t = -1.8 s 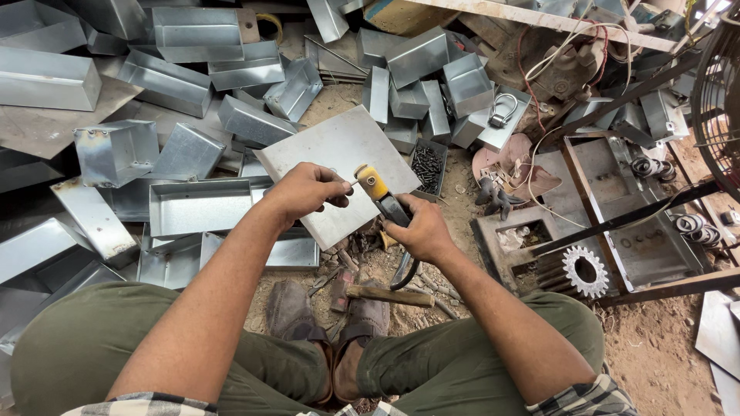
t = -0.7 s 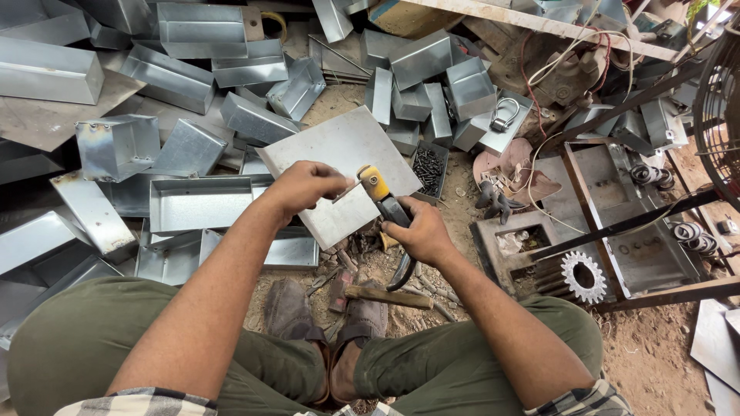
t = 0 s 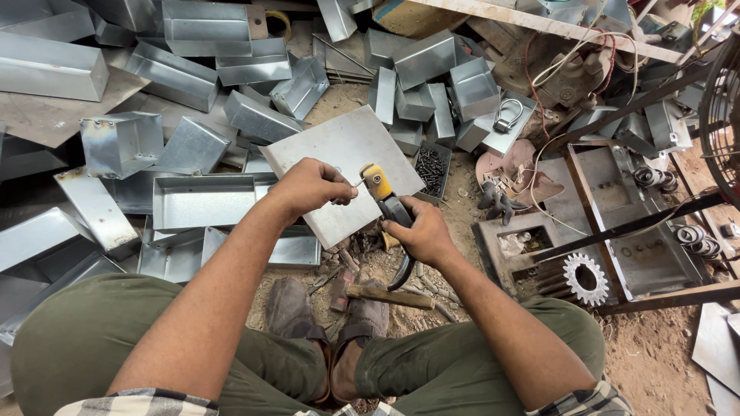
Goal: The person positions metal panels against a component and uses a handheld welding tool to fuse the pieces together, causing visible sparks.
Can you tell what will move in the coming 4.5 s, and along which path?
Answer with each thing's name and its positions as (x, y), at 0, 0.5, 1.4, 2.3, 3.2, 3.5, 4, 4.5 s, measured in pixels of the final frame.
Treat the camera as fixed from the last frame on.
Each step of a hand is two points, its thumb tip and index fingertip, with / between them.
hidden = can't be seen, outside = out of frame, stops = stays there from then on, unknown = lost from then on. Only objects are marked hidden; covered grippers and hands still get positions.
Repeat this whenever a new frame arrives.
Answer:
yellow and black welding electrode holder: (386, 198) (384, 207) (347, 198) stops
left hand: (353, 195)/(348, 196) (279, 183)/(273, 171) (305, 216)/(272, 197) (306, 217)/(276, 214) (305, 214)/(285, 201) (307, 217)/(283, 204) stops
right hand: (385, 226)/(392, 207) (387, 228)/(383, 214) (329, 221)/(359, 194) (329, 225)/(361, 195) stops

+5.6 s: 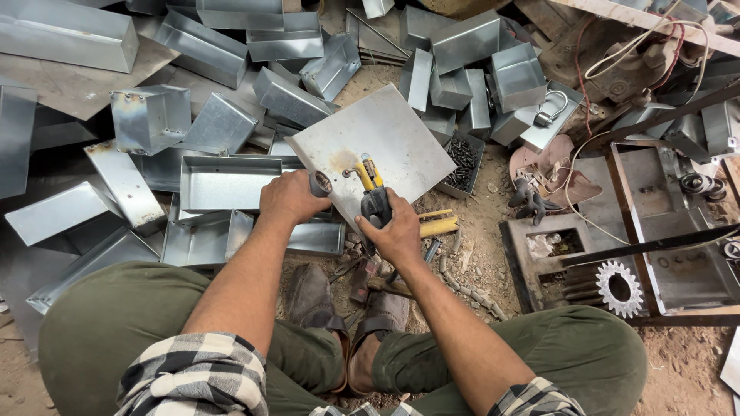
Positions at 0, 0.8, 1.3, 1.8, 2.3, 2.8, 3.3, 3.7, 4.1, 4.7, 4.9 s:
yellow and black welding electrode holder: (375, 195) (375, 195) (374, 195) (375, 195) (374, 195) (374, 195) (370, 197) (398, 188) (378, 194) (381, 197) (385, 202)
right hand: (357, 221)/(390, 190) (358, 220)/(390, 191) (357, 221)/(391, 191) (358, 219)/(391, 190) (358, 220)/(389, 190) (358, 222)/(388, 193) (362, 226)/(386, 194) (376, 207)/(398, 192) (361, 219)/(390, 189) (361, 221)/(377, 196) (361, 215)/(391, 187)

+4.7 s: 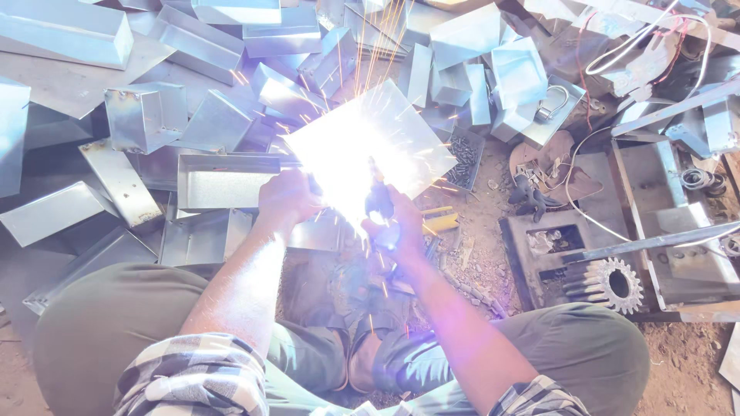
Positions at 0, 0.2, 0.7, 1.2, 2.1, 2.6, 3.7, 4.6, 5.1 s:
right hand: (361, 219)/(376, 193) (361, 212)/(390, 184) (360, 213)/(391, 185) (358, 216)/(389, 185) (361, 217)/(374, 202) (359, 213)/(388, 184) stops

